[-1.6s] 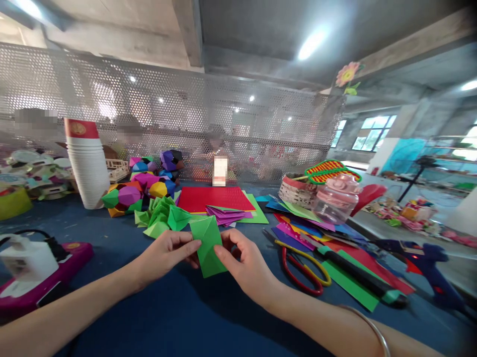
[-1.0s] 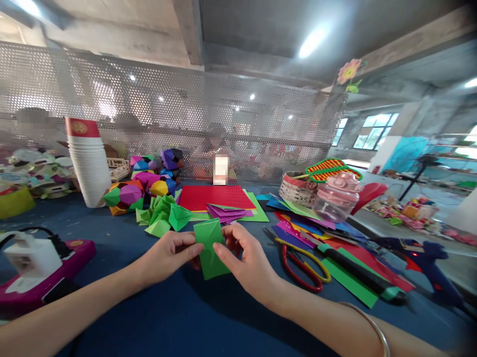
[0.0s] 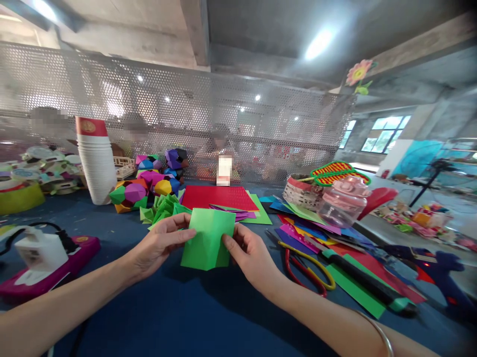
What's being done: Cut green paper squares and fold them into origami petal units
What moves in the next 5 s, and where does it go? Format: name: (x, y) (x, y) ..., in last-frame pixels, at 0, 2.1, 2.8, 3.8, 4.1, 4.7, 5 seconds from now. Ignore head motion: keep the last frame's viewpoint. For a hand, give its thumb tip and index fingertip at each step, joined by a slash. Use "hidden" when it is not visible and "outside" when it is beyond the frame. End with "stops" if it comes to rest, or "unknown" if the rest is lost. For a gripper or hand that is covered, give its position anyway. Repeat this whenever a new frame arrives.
green origami paper square: (209, 239) (211, 235) (213, 241) (210, 242) (210, 243) (211, 243) (210, 257)
left hand: (201, 231)/(204, 224) (208, 242)/(205, 247) (210, 237)/(209, 235) (209, 235)/(207, 240) (210, 235)/(208, 241) (211, 237)/(205, 243) (211, 250)/(202, 257)
right hand: (220, 235)/(220, 238) (218, 241)/(224, 226) (216, 240)/(224, 221) (217, 238)/(225, 247) (217, 238)/(225, 248) (216, 239)/(227, 247) (211, 250)/(226, 253)

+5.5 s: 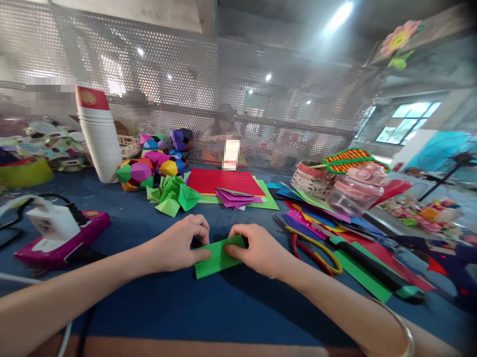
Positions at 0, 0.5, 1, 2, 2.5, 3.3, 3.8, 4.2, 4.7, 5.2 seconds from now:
green origami paper square: (219, 257) (219, 257) (221, 262) (220, 259) (209, 262) (219, 260) (212, 262) (219, 259) (219, 260) (215, 263)
scissors with red and yellow handles: (307, 244) (307, 244) (307, 244) (296, 238) (216, 246) (256, 234) (223, 242) (257, 234) (244, 240) (214, 251)
left hand: (209, 254)/(202, 254) (209, 250)/(218, 253) (197, 262)/(218, 272) (213, 271)/(242, 226) (210, 278)/(237, 248) (212, 274)/(240, 228) (209, 274)/(235, 257) (212, 276)/(238, 229) (213, 265)/(239, 230) (203, 257)/(228, 262)
right hand: (227, 249)/(232, 252) (229, 252)/(230, 249) (235, 251)/(234, 237) (293, 246)/(285, 232) (208, 249)/(214, 238) (247, 236)/(249, 226) (216, 241)/(221, 231) (246, 233)/(251, 224) (234, 237)/(240, 229) (210, 245)/(215, 238)

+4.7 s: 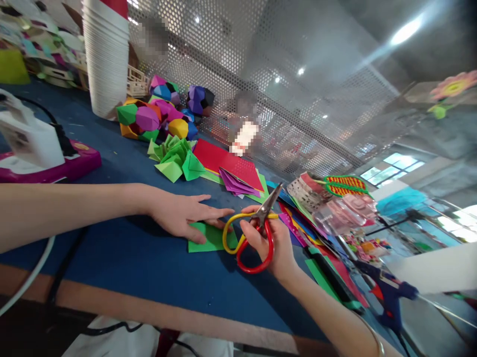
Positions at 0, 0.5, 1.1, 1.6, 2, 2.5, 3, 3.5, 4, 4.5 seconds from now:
green origami paper square: (212, 237) (205, 239) (209, 240) (211, 239) (210, 233) (209, 233) (209, 236) (213, 219) (222, 196) (212, 210)
scissors with red and yellow handles: (253, 230) (226, 232) (232, 234) (266, 234) (297, 241) (297, 245) stops
left hand: (206, 241)/(238, 215) (197, 230)/(218, 241) (198, 229)/(225, 236) (207, 231)/(243, 218) (221, 216)/(239, 196) (224, 191)/(226, 182) (226, 201)/(229, 189) (242, 216)/(246, 201) (227, 195)/(229, 184) (215, 219)/(223, 201)
right hand: (237, 222)/(242, 215) (211, 222)/(217, 217) (216, 222)/(224, 217) (252, 223)/(257, 218) (289, 237)/(291, 229) (211, 223)/(205, 207) (214, 237)/(210, 218) (234, 221)/(225, 228) (244, 209)/(236, 215) (236, 230)/(226, 235)

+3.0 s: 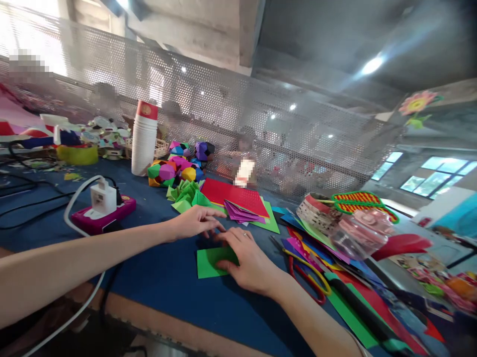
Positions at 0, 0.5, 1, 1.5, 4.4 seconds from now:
green origami paper square: (215, 262) (214, 243) (222, 223) (214, 236) (223, 259)
left hand: (225, 227)/(230, 217) (230, 234)/(241, 225) (222, 221)/(226, 213) (216, 242)/(223, 227) unknown
right hand: (219, 262)/(214, 244) (230, 242)/(222, 247) (239, 232)/(233, 238) (233, 251)/(225, 255) (243, 265)/(229, 265)

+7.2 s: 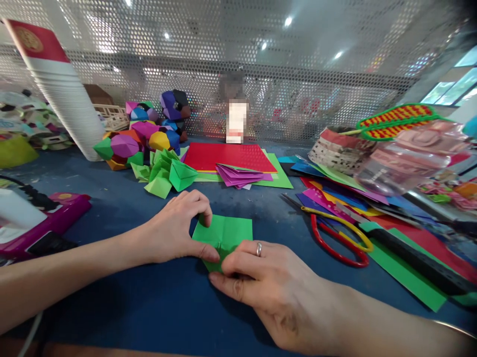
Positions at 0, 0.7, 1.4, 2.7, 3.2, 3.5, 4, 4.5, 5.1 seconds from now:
green origami paper square: (222, 241) (222, 241) (223, 242) (227, 249) (222, 245) (221, 243) (223, 240) (226, 241) (230, 245)
left hand: (221, 259)/(205, 227) (210, 251)/(196, 217) (226, 312)/(220, 284) (213, 276)/(220, 272) (212, 288)/(224, 290) (206, 285)/(222, 289) (222, 304)/(225, 286) (226, 299)/(231, 286) (218, 293)/(227, 288)
right hand: (238, 290)/(209, 284) (238, 293)/(208, 284) (262, 228)/(236, 215) (244, 281)/(240, 284) (230, 251)/(242, 261) (231, 247)/(242, 256) (232, 248)/(242, 252) (226, 250)/(236, 242) (248, 237)/(247, 224)

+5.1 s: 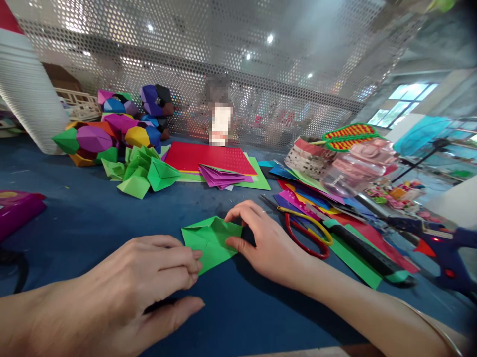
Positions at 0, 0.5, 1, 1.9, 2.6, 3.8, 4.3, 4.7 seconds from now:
left hand: (198, 292)/(207, 287) (197, 272)/(206, 269) (176, 247)/(200, 266) unknown
right hand: (228, 236)/(228, 223) (241, 228)/(229, 230) (232, 246)/(206, 240) (216, 269)/(222, 269) (213, 258)/(226, 258) (213, 256)/(234, 257) (225, 249)/(230, 239) (229, 249)/(229, 238)

